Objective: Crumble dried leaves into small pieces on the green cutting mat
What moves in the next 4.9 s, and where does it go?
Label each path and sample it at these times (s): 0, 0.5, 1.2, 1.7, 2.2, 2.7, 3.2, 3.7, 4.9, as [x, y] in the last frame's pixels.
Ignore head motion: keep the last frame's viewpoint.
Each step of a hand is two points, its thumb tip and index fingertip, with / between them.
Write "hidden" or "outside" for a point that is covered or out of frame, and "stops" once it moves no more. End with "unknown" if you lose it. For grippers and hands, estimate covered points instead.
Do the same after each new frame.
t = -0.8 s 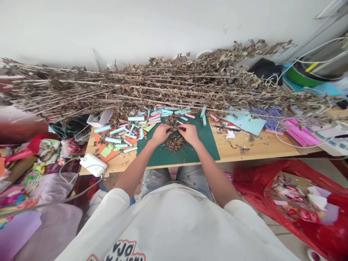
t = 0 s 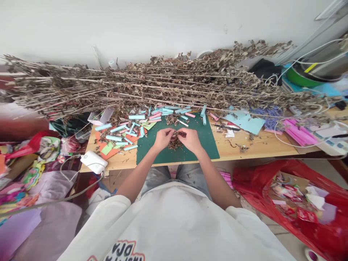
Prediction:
left hand: [175, 130]/[176, 132] [176, 134]/[175, 134] [177, 136]/[176, 133] [177, 138]/[175, 136] [177, 138]/[176, 136] [175, 137]/[175, 135] [177, 137]/[176, 136] [176, 136]/[175, 133] [175, 135]/[174, 133]

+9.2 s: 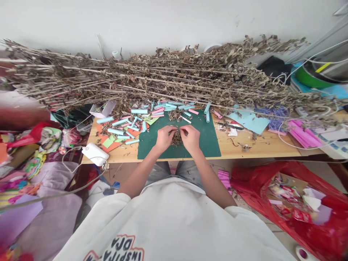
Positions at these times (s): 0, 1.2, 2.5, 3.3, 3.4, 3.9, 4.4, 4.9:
pile of dried leaf pieces: [177, 138] [177, 134] [179, 136] [175, 133] [175, 133] [175, 133] [173, 130] [176, 132]
left hand: [176, 132]/[179, 130] [171, 128]/[172, 123] [179, 140]/[175, 126] [167, 139]/[168, 135] [166, 139]/[167, 136] [169, 139]/[171, 136] [178, 135]/[177, 132] [174, 131]/[175, 131]
right hand: [182, 131]/[178, 131] [195, 126]/[189, 124] [191, 119]/[188, 118] [185, 128]/[181, 127] [187, 128]/[183, 127] [184, 135]/[182, 134] [178, 134]/[176, 134] [180, 131]/[178, 131]

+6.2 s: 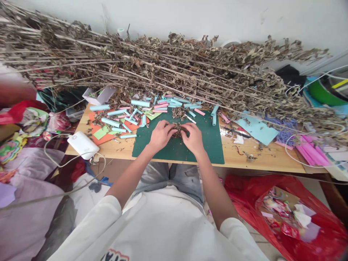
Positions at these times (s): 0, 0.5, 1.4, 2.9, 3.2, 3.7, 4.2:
pile of dried leaf pieces: [177, 130] [180, 130] [179, 129] [176, 125] [183, 127] [185, 128] [182, 130]
small clump of dried leaves: hidden hidden hidden [164, 127] [157, 126] [154, 130] [162, 133]
left hand: [175, 130]/[175, 126] [170, 129]/[172, 127] [174, 133]/[175, 127] [163, 120]/[165, 121] [159, 117]/[158, 123] [155, 121]/[153, 126] [163, 124]/[166, 121]
right hand: [183, 131]/[179, 127] [190, 130]/[186, 127] [185, 131]/[182, 128] [176, 135]/[173, 132] [171, 139]/[167, 137] [175, 133]/[170, 128] [178, 128]/[175, 122]

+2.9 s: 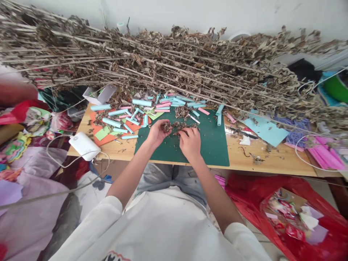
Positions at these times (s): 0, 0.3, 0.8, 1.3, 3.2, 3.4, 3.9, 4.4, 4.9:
pile of dried leaf pieces: [179, 127] [186, 128] [188, 130] [185, 132] [188, 129] stops
small clump of dried leaves: [166, 128] [159, 127] [156, 132] [164, 134] hidden hidden hidden hidden [173, 130]
left hand: [165, 121]/[168, 122] [161, 118]/[160, 124] [157, 122]/[155, 127] [165, 125]/[169, 122] [158, 115]/[173, 105] [164, 119]/[178, 106] unknown
right hand: [179, 136]/[176, 133] [174, 140]/[169, 138] [177, 134]/[173, 129] [181, 130]/[178, 123] [164, 122]/[169, 101] [164, 123]/[174, 102] [159, 120]/[172, 101] [168, 115]/[175, 96] [174, 130]/[172, 123]

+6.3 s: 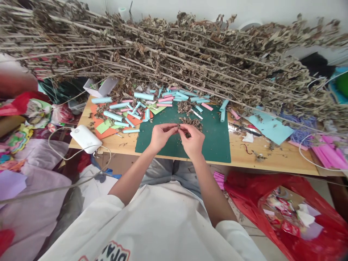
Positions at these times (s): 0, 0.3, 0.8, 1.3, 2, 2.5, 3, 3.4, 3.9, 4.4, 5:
pile of dried leaf pieces: [190, 124] [190, 124] [190, 124] [190, 124] [190, 124] [190, 124] [190, 124] [190, 127] [195, 131] [193, 129] [198, 128]
left hand: [179, 128]/[178, 125] [179, 130]/[179, 127] [179, 128]/[179, 127] [179, 131]/[179, 129] [180, 131]/[180, 127] [181, 132]/[180, 130] [173, 130]/[170, 127] [167, 128]/[171, 127] [176, 133]/[179, 131] [173, 133]/[178, 127] [184, 129]/[187, 124]
right hand: [181, 130]/[178, 126] [180, 132]/[177, 131] [181, 130]/[179, 130] [180, 132]/[179, 130] [182, 131]/[181, 128] [180, 131]/[181, 130] [178, 133]/[173, 131] [180, 127]/[178, 126] [197, 131]/[193, 125] [197, 136]/[195, 128] [210, 127]/[207, 127]

